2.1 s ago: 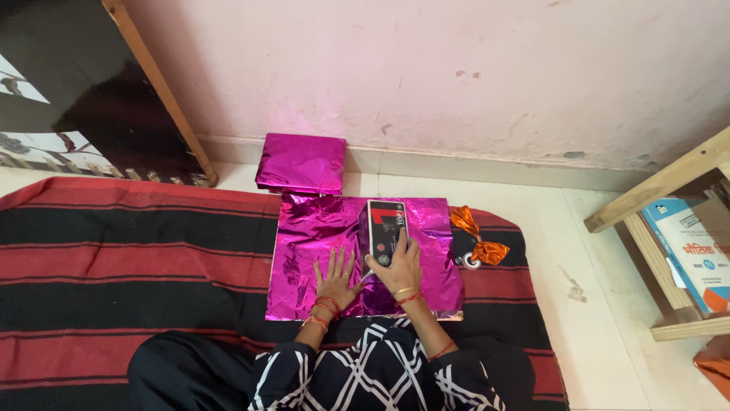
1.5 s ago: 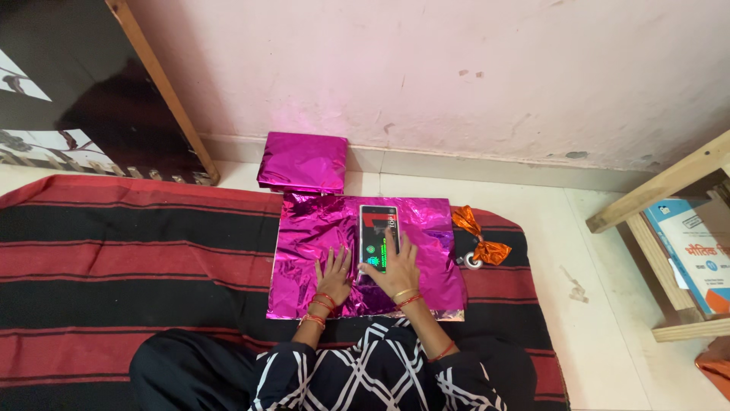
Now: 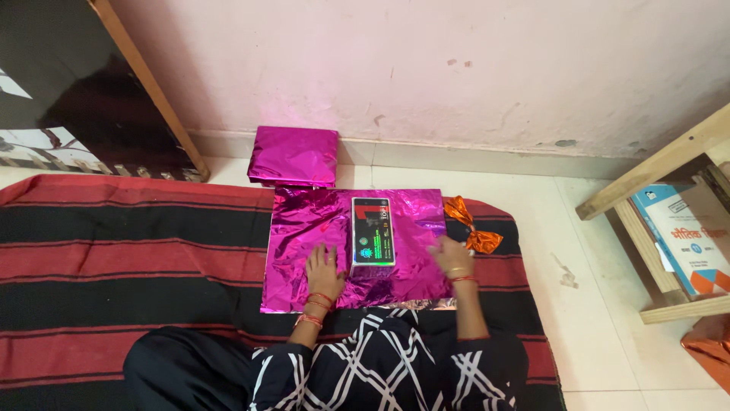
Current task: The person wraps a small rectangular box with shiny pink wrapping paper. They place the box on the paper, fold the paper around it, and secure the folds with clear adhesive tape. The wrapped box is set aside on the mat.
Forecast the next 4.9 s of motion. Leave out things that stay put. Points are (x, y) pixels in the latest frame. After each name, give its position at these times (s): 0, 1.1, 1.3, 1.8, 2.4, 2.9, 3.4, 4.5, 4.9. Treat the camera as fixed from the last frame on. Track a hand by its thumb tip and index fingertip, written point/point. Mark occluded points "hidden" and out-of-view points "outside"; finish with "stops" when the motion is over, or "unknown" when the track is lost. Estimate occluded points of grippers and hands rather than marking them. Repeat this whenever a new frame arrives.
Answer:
shiny pink wrapping paper sheet: (355, 249) (356, 250) (356, 251) (352, 251) (352, 251) (352, 251) (355, 252) (394, 244) (394, 245)
left hand: (344, 272)/(333, 246) (345, 284)/(327, 245) (345, 285)/(330, 244) (339, 273)/(323, 247) (291, 259)/(266, 246) (284, 251)/(271, 252) (304, 228)/(297, 224) (398, 248)/(390, 224) (400, 255)/(397, 228)
right hand: (428, 249)/(439, 246) (448, 291)/(465, 283) (445, 286)/(459, 268) (391, 250)/(391, 234) (373, 265)/(370, 239) (374, 267)/(370, 240) (375, 267)/(371, 240) (397, 239)/(404, 226) (401, 235)/(406, 230)

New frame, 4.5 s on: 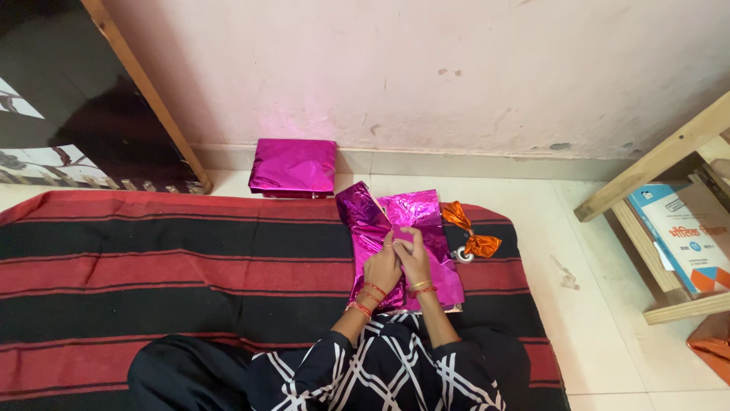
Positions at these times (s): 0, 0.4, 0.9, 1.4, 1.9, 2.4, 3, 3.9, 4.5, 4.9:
small black printed box: (368, 237) (368, 237) (368, 237) (368, 237) (368, 237) (368, 237) (368, 237) (368, 237) (368, 237) (345, 221)
left hand: (397, 253)/(389, 229) (399, 259)/(396, 233) (409, 277)/(405, 267) (374, 318)/(375, 305) (144, 326)/(175, 334) (143, 345)/(143, 341) (179, 320)/(158, 339) (313, 319)/(302, 312) (361, 264)/(349, 246) (360, 265)/(349, 241)
right hand: (396, 244)/(403, 232) (400, 240)/(405, 235) (396, 246)/(387, 232) (376, 258)/(370, 251) (379, 260)/(369, 253) (380, 258)/(370, 252) (381, 259)/(370, 252) (379, 258)/(370, 252) (384, 250)/(389, 240) (386, 247)/(391, 238)

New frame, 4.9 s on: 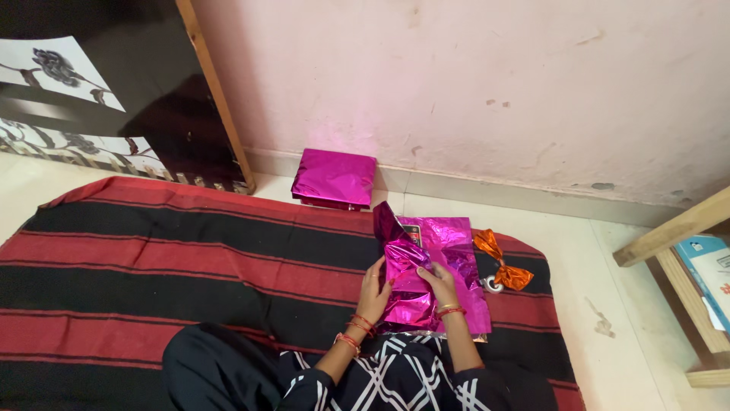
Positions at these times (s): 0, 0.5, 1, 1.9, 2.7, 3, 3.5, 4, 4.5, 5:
left hand: (390, 282)/(382, 257) (400, 292)/(380, 261) (369, 217)/(367, 197) (396, 191)/(389, 188) (414, 262)/(411, 235) (418, 264)/(417, 238) (425, 269)/(417, 238) (426, 270)/(418, 238) (426, 266)/(422, 242) (413, 279)/(406, 258)
right hand: (418, 267)/(422, 259) (416, 270)/(421, 261) (415, 273)/(420, 265) (415, 276)/(418, 276) (414, 277)/(417, 278) (415, 278)/(420, 271) (415, 295)/(431, 305) (414, 310)/(420, 301) (432, 312)/(429, 299) (461, 282)/(459, 278)

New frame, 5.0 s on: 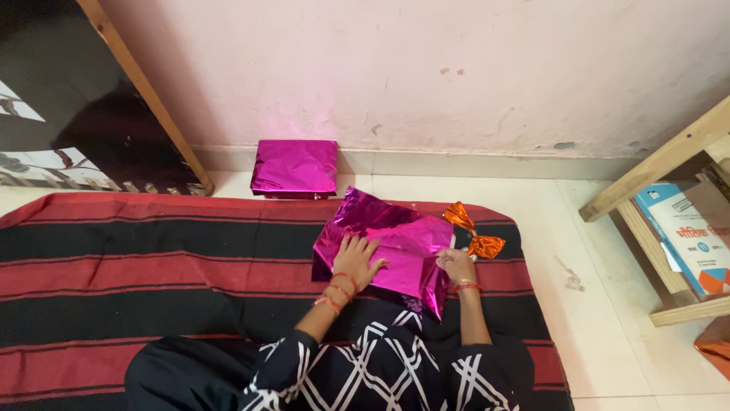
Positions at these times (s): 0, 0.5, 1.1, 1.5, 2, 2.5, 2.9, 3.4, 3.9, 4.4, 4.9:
left hand: (386, 260)/(377, 239) (383, 257)/(375, 243) (374, 250)/(372, 243) (317, 230)/(308, 221) (317, 257)/(314, 263) (294, 245)/(292, 253) (373, 271)/(382, 245) (394, 278)/(385, 239) (375, 298)/(383, 244) stops
right hand: (435, 256)/(433, 251) (417, 252)/(421, 240) (366, 298)/(382, 246) (367, 298)/(366, 252) (366, 297)/(364, 251) (366, 297)/(365, 251) (370, 294)/(377, 254) (378, 298)/(390, 243) (392, 299)/(392, 246) (391, 298)/(392, 244) (391, 214)/(395, 193)

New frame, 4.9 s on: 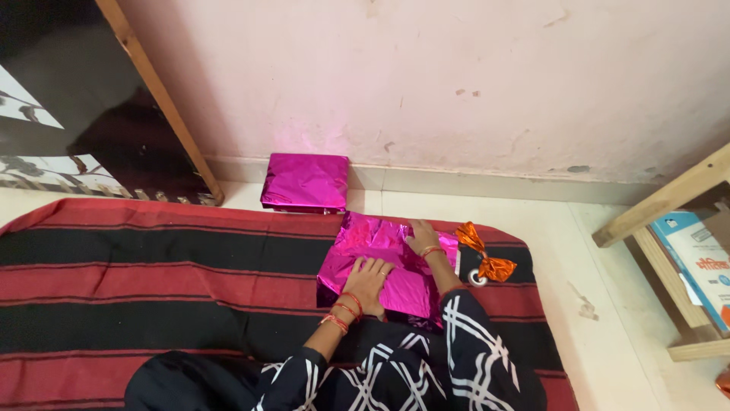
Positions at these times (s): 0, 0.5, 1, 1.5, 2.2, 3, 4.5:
shiny pink wrapping paper sheet: (389, 267) (387, 268) (389, 269) (388, 279) stops
left hand: (381, 318)/(392, 265) (383, 318)/(392, 264) (384, 320)/(393, 266) (383, 320)/(388, 266) (387, 324)/(383, 270) (364, 268)/(359, 252) (396, 311)/(376, 263)
right hand: (402, 235)/(406, 214) (395, 243)/(400, 225) (401, 241)/(397, 228) (396, 271)/(387, 258) (396, 278)/(386, 260) (398, 287)/(386, 263) (399, 286)/(388, 274)

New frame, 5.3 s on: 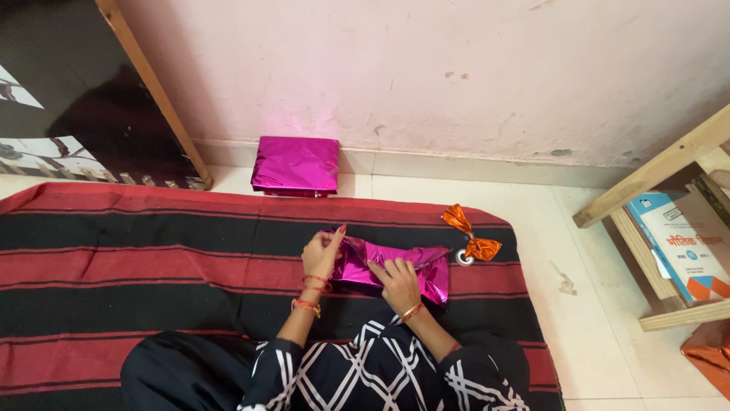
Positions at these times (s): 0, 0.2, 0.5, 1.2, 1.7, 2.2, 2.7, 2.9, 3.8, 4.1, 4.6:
left hand: (343, 230)/(336, 242) (342, 230)/(335, 240) (316, 245)/(319, 250) (379, 287)/(373, 252) (377, 289)/(374, 255) (376, 290)/(374, 255) (378, 288)/(370, 260) (377, 288)/(370, 262) (377, 287)/(369, 266) (378, 288)/(377, 262) (376, 288)/(376, 267)
right hand: (387, 279)/(371, 261) (387, 279)/(370, 262) (386, 277)/(368, 263) (379, 281)/(375, 265) (389, 272)/(384, 261) (439, 257)/(431, 249) (462, 269)/(459, 269) (462, 265)/(458, 267) (394, 273)/(396, 271) (401, 266)/(399, 265) (398, 289)/(399, 271)

